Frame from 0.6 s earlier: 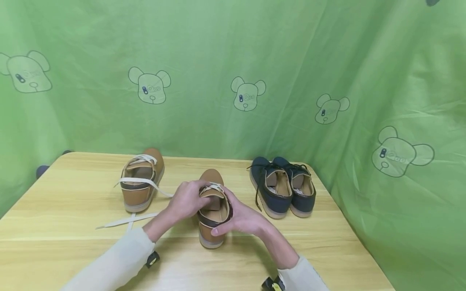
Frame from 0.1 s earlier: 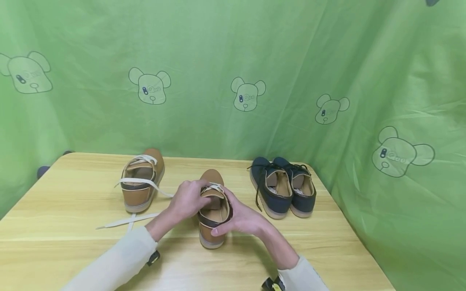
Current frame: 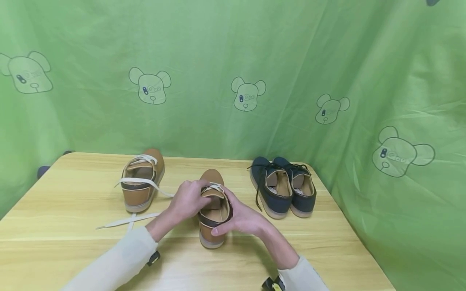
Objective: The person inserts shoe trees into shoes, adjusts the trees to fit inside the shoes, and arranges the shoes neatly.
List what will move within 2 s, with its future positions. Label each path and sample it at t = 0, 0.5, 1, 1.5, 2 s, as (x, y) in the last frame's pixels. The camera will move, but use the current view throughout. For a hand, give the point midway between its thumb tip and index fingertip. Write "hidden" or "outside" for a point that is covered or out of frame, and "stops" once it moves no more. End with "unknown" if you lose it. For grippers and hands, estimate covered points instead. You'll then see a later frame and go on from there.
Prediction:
left hand: (223, 191) (219, 191) (213, 189) (214, 194) unknown
right hand: (227, 205) (228, 204) (232, 197) (234, 197) unknown

